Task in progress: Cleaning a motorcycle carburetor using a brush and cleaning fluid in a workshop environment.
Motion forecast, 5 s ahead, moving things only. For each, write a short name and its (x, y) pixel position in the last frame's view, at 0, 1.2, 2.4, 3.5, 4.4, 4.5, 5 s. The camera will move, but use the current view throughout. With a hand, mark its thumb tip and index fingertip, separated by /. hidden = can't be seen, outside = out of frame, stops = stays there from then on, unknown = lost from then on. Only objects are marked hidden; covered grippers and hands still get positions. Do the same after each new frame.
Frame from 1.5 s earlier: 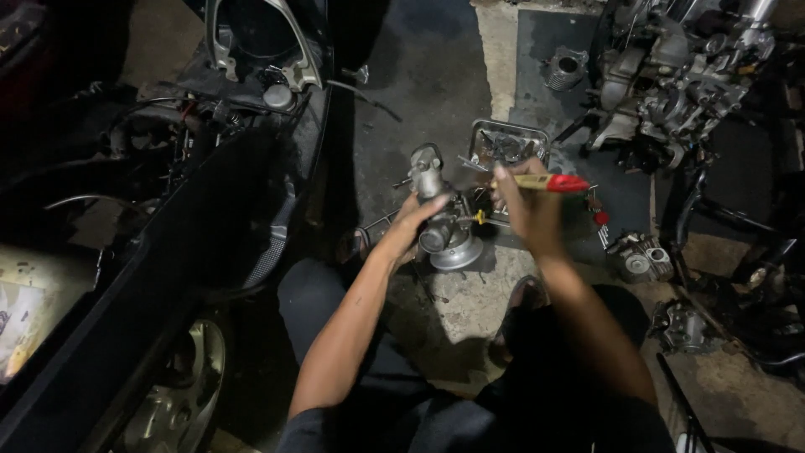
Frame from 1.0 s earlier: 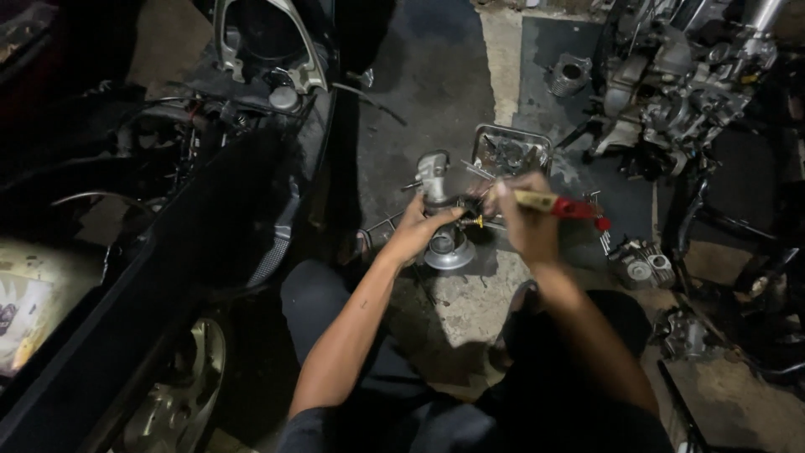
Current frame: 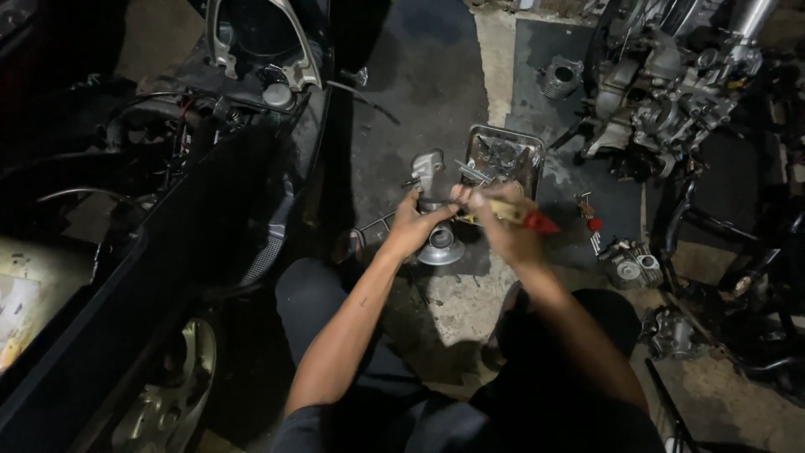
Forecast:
wooden paintbrush with red tip: (503, 210) (523, 180) (504, 186) (472, 224) (466, 210) (464, 210) (477, 194)
left hand: (463, 210)/(442, 198) (432, 212)/(434, 182) (459, 197)/(426, 191) (428, 190)/(409, 181) stops
right hand: (468, 197)/(477, 197) (498, 173)/(502, 162) (460, 211)/(499, 164) (463, 228)/(453, 202) (452, 205)/(451, 200) (452, 203)/(450, 200) (460, 189)/(462, 186)

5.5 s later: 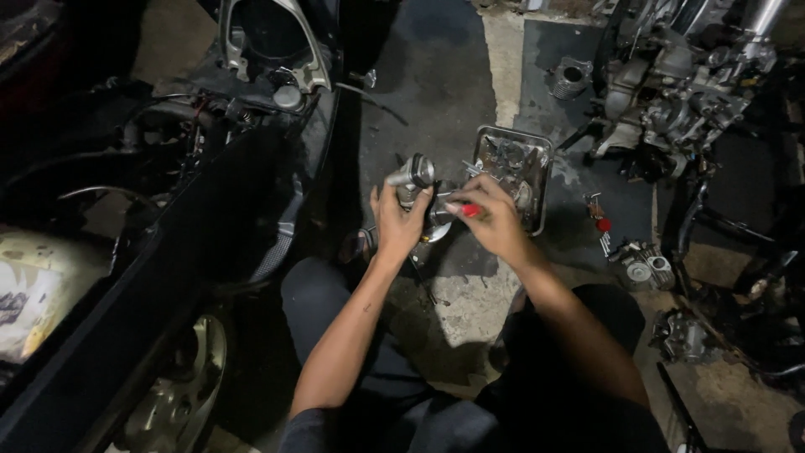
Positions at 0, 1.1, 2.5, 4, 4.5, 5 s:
silver carburetor with intake manifold: (430, 201) (382, 204) (387, 202) (382, 191) (394, 191) (406, 182)
wooden paintbrush with red tip: (465, 209) (419, 207) (476, 175) (456, 182) (447, 200) (448, 201)
left hand: (432, 191)/(414, 182) (388, 194)/(361, 190) (384, 187)/(362, 185) (375, 176)/(353, 169) (387, 176)/(371, 167) (402, 169)/(382, 170)
right hand: (453, 206)/(452, 198) (419, 208)/(406, 202) (461, 182)/(466, 173) (421, 184)/(433, 178) (417, 213)/(415, 166) (420, 206)/(425, 161)

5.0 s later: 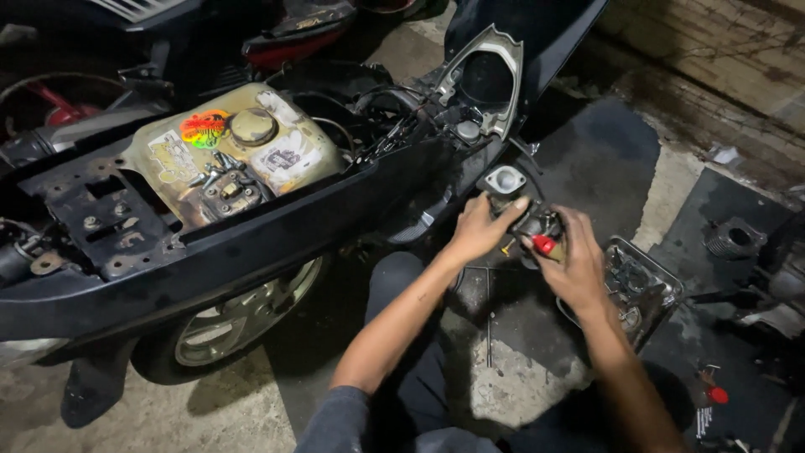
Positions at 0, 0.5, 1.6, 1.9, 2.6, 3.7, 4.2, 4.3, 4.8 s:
silver carburetor with intake manifold: (525, 218) (517, 221) (508, 213) (505, 215) (505, 211) (497, 210) stops
wooden paintbrush with red tip: (553, 250) (523, 261) (549, 250) (575, 250) (639, 260) (571, 244) stops
left hand: (531, 202)/(508, 201) (524, 195)/(508, 207) (510, 181)/(500, 191) (514, 188)/(500, 185) (506, 197)/(498, 184) (503, 194)/(497, 184) stops
right hand: (526, 244)/(551, 208) (530, 267)/(524, 223) (552, 253)/(541, 236) (562, 241)/(567, 244) (642, 237)/(605, 240) (557, 232)/(556, 225) (561, 232)/(560, 227) stops

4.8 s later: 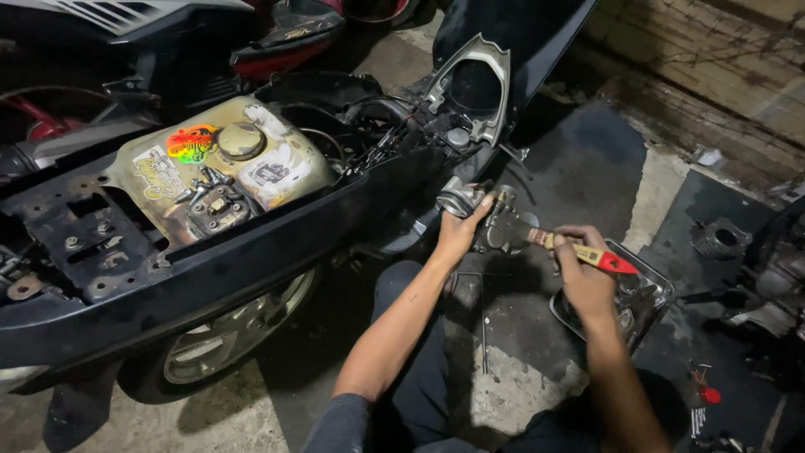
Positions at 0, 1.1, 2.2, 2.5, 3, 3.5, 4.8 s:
silver carburetor with intake manifold: (491, 214) (503, 216) (495, 213) (471, 215) (455, 221) (454, 230) (459, 217)
wooden paintbrush with red tip: (569, 248) (579, 257) (618, 254) (581, 236) (549, 218) (561, 201) (576, 216)
left hand: (496, 198)/(488, 195) (506, 202)/(497, 193) (502, 197)/(491, 188) (477, 199)/(469, 188) (459, 194)/(451, 184) (453, 200)/(451, 189) (450, 195)/(456, 186)
right hand: (557, 239)/(555, 233) (569, 249)/(566, 242) (617, 229)/(600, 237) (588, 213)/(570, 208) (573, 188)/(549, 176) (579, 177)/(571, 159) (570, 201)/(558, 204)

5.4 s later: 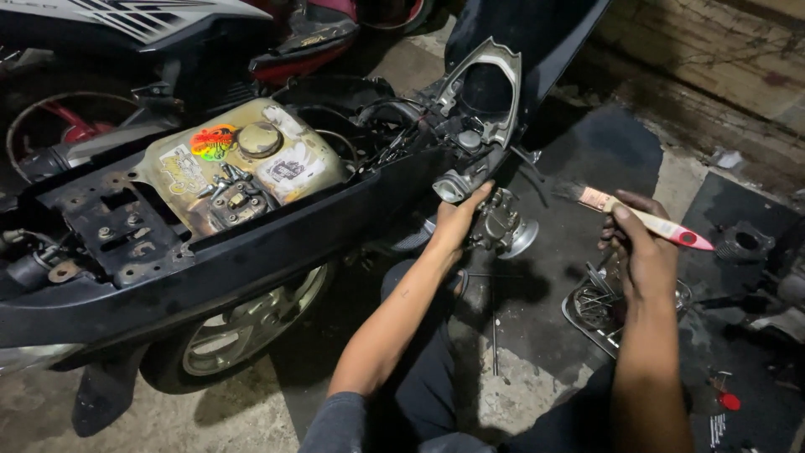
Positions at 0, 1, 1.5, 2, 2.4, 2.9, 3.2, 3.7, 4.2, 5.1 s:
wooden paintbrush with red tip: (626, 213) (576, 219) (570, 219) (574, 225) (578, 225) (574, 224) (575, 225) (578, 225) (589, 221) (617, 199)
left hand: (487, 188)/(489, 188) (492, 192)/(478, 182) (498, 194)/(489, 181) (501, 196)/(493, 186) stops
right hand: (623, 210)/(620, 194) (564, 210)/(562, 208) (558, 209)/(557, 207) (563, 216)/(563, 217) (565, 217)/(565, 217) (563, 216)/(562, 214) (561, 217)/(561, 213) (564, 218)/(563, 215) (576, 206)/(572, 211) (594, 184)/(586, 185)

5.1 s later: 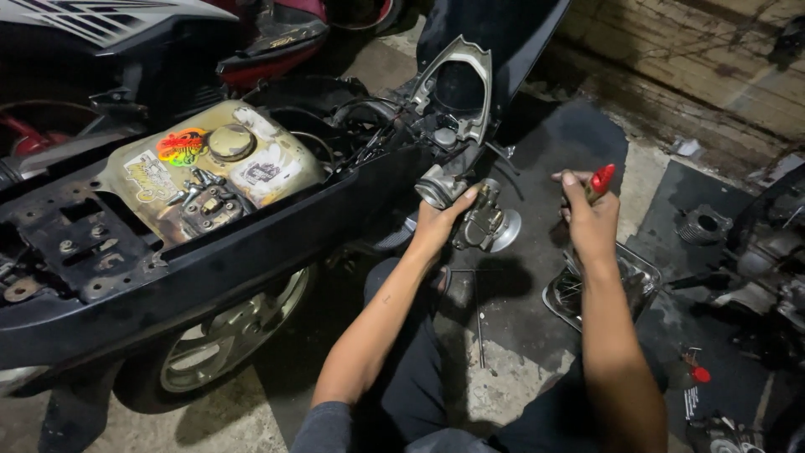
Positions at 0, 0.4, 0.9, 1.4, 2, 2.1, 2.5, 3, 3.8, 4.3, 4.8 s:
silver carburetor with intake manifold: (473, 210) (468, 212) (468, 213) (469, 214) (475, 215) (468, 207) (478, 214) (474, 205) (480, 218) (483, 219) (486, 221)
wooden paintbrush with red tip: (590, 191) (585, 194) (599, 193) (588, 190) (529, 177) (476, 272) (578, 197) (572, 227) (589, 235) (581, 249) (567, 247)
right hand: (568, 177)/(560, 179) (567, 173)/(561, 172) (572, 168)/(565, 168) (557, 174)/(555, 168) (515, 166)/(515, 165) (455, 223)/(457, 215) (582, 169)/(559, 179) (554, 220)/(552, 214) (565, 223)/(567, 219) (555, 237)/(558, 233) (547, 237)/(556, 233)

